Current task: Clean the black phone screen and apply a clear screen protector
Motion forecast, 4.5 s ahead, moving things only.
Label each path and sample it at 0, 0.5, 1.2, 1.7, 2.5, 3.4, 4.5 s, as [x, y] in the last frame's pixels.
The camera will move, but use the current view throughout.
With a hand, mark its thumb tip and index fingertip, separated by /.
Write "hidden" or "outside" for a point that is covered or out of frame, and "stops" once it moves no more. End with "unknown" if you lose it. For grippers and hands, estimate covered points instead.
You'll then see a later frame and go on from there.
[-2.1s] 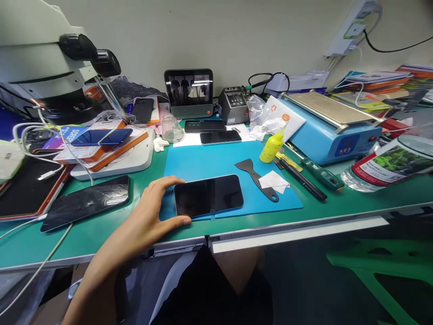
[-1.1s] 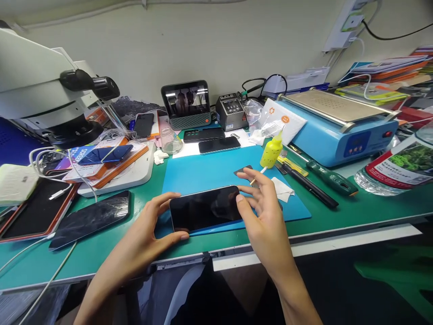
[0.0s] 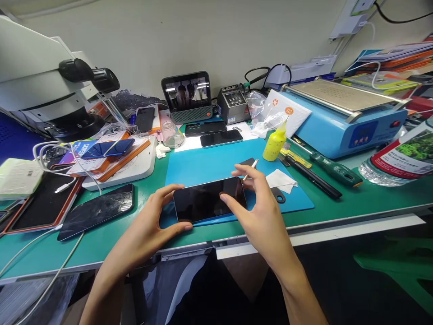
right hand: [227, 191]/[235, 166] [243, 188]/[236, 168] [242, 189]/[237, 168] [240, 186]/[237, 169] [237, 187]/[237, 171] [242, 180]/[240, 171] [229, 188]/[234, 172]

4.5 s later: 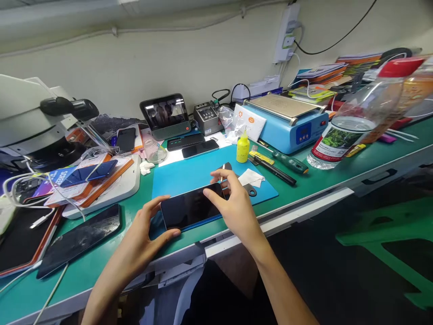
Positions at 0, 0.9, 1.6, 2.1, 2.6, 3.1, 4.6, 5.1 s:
black smartphone with silver frame: [193, 208] [189, 209] [192, 207] [193, 206] [203, 202] [204, 203] [189, 199] [190, 201]
white cigarette: [223, 172] [225, 174] [224, 174] [225, 173] [232, 179] [234, 176] [233, 171] [230, 174]
left hand: [175, 223]/[164, 196] [176, 225]/[164, 195] [179, 224]/[162, 198] [176, 224]/[165, 197] [192, 186]/[185, 193] [181, 185]/[183, 195] [187, 206]/[177, 189] [187, 214]/[180, 186]
right hand: [207, 189]/[210, 175] [216, 184]/[213, 176] [214, 181]/[213, 176] [218, 181]/[214, 175] [221, 183]/[220, 176] [222, 184]/[220, 176] [221, 187]/[218, 170] [228, 187]/[217, 171]

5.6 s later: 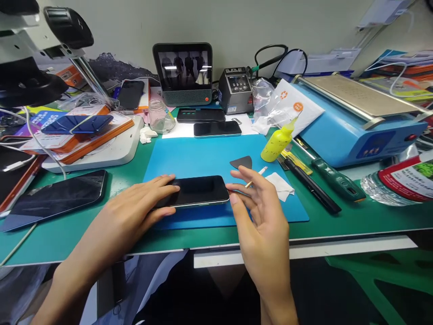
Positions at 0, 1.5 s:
black smartphone with silver frame: [193, 191] [183, 196]
white cigarette: [256, 177] [235, 175]
left hand: [172, 209]/[180, 189] [178, 220]/[166, 192]
right hand: [235, 193]/[238, 169] [218, 192]/[223, 170]

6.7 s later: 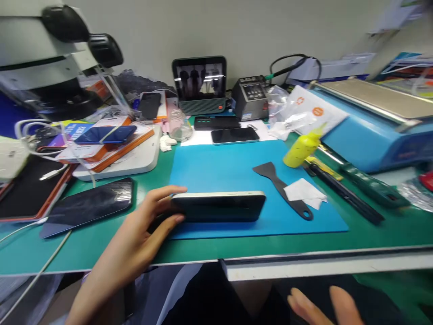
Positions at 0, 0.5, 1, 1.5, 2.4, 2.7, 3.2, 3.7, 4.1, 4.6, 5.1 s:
black smartphone with silver frame: [216, 206] [220, 205] [217, 211] [216, 209] [219, 215] [221, 214] [220, 215] [218, 215] [224, 212] stops
white cigarette: hidden hidden [383, 307] [285, 185] [289, 192] [288, 193] [284, 190] [290, 189] [292, 192] [291, 190] [288, 188]
left hand: [181, 211]/[180, 187] [181, 210]/[185, 202] [175, 210]/[183, 213] [178, 209]/[181, 213] [181, 209]/[183, 212] [174, 208]/[186, 208] [169, 200]/[194, 211] [171, 205]/[195, 205] [176, 197]/[199, 202] [176, 202]/[198, 209] [178, 199]/[198, 210]

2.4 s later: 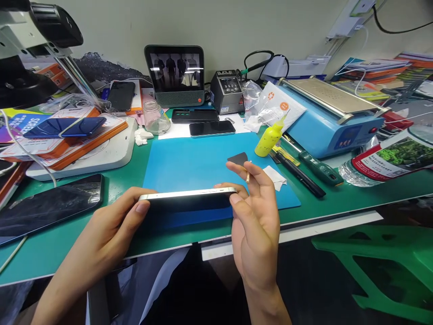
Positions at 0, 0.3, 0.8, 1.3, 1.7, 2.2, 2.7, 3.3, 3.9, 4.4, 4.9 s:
left hand: [152, 198]/[157, 202] [144, 198]/[160, 198] [138, 190]/[167, 200] [142, 195]/[169, 194] [148, 188]/[171, 190] [147, 193]/[170, 197] [148, 188]/[170, 198] [148, 192]/[167, 200] [147, 192]/[168, 200] [147, 192]/[169, 200] [148, 194]/[168, 205]

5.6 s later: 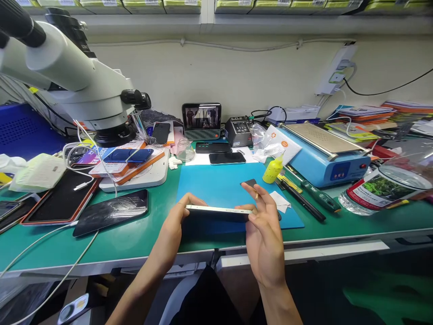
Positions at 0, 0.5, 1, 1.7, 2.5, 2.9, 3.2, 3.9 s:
white cigarette: [257, 194] [258, 193] [258, 190] [258, 189] [257, 190] [257, 190] [258, 190] [312, 249]
clear screen protector: hidden hidden [220, 220] [216, 230] [220, 228] [220, 227] [219, 214] [215, 186]
left hand: [188, 206]/[201, 212] [188, 207]/[202, 206] [196, 198]/[207, 187] [210, 227]/[208, 185] [212, 244]/[218, 212] [213, 247]/[215, 221] [207, 237]/[213, 222] [210, 189]/[207, 178]
right hand: [251, 208]/[255, 185] [252, 205]/[256, 184] [249, 197]/[253, 182] [251, 197]/[252, 181] [252, 199]/[255, 182] [254, 199]/[257, 181] [255, 199]/[259, 182] [304, 265]/[301, 239]

